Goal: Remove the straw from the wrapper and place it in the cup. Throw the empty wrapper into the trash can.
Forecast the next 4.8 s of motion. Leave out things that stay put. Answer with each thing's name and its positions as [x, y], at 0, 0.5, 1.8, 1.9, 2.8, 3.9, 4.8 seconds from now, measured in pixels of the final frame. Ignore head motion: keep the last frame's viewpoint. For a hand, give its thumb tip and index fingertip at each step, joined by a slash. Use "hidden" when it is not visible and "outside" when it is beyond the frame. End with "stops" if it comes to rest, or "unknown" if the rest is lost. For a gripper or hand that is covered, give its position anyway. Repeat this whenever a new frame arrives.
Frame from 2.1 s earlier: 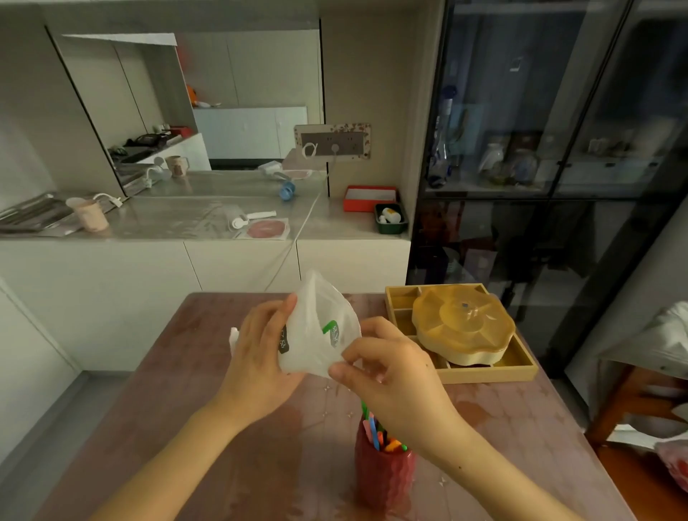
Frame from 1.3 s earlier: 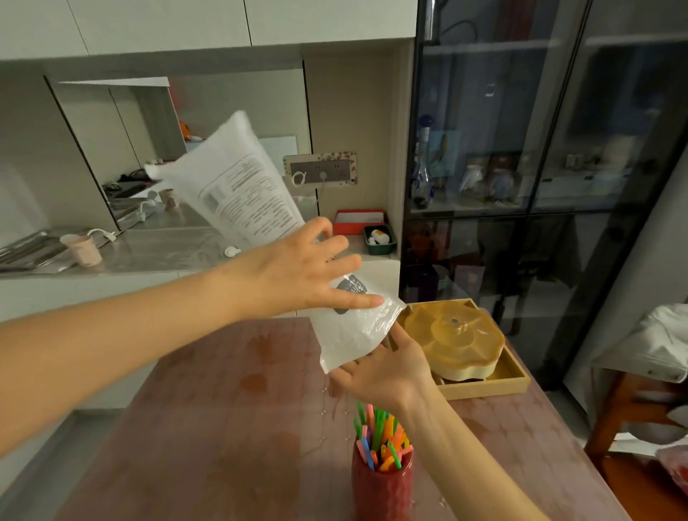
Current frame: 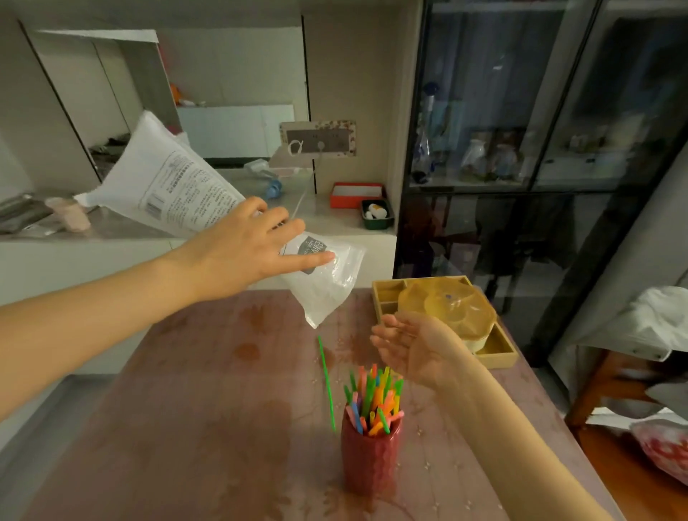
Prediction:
white plastic straw wrapper: [215, 209] [297, 288] [273, 348] [276, 352] [276, 368] outside outside
green straw: [327, 384] [327, 384] [344, 320] [370, 295] hidden hidden hidden
left hand: [252, 236]/[332, 239] [291, 305]/[291, 245] [268, 352]/[283, 312] [273, 358]/[287, 318] [281, 366]/[295, 317] outside/[493, 447] outside
right hand: [390, 319]/[382, 323] [331, 261]/[323, 267] [342, 332]/[347, 332] [368, 303]/[370, 298] [368, 338]/[353, 317] [589, 448]/[595, 467] outside

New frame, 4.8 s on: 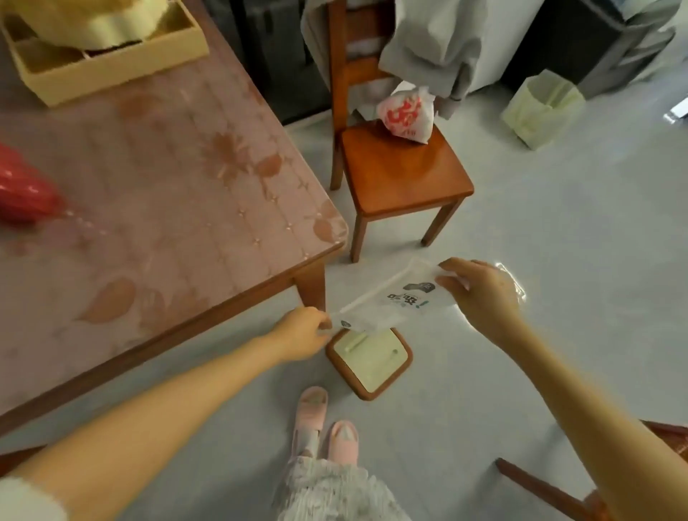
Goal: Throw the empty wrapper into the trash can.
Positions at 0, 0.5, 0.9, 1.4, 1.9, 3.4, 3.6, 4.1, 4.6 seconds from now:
white plastic straw wrapper: [392, 301] [369, 300] [364, 311] [361, 341] [363, 355] [357, 338] [357, 338] [357, 338] [362, 328]
cream trash can swing lid: [370, 357] [369, 346] [384, 361] [377, 366] stops
left hand: [329, 331]/[329, 322] [365, 357]/[353, 345] [369, 378]/[356, 357] [360, 375]/[356, 359] [351, 372]/[354, 366] [343, 326]/[362, 318] [321, 296]/[343, 286] [343, 336]/[346, 337] [353, 341]/[358, 337]
right hand: [442, 274]/[437, 269] [391, 286]/[390, 286] [376, 289]/[374, 290] [372, 335]/[368, 336] [370, 352]/[372, 346] [381, 316]/[387, 316] [370, 300]/[380, 295] [381, 350]/[384, 340] [375, 377]/[359, 346]

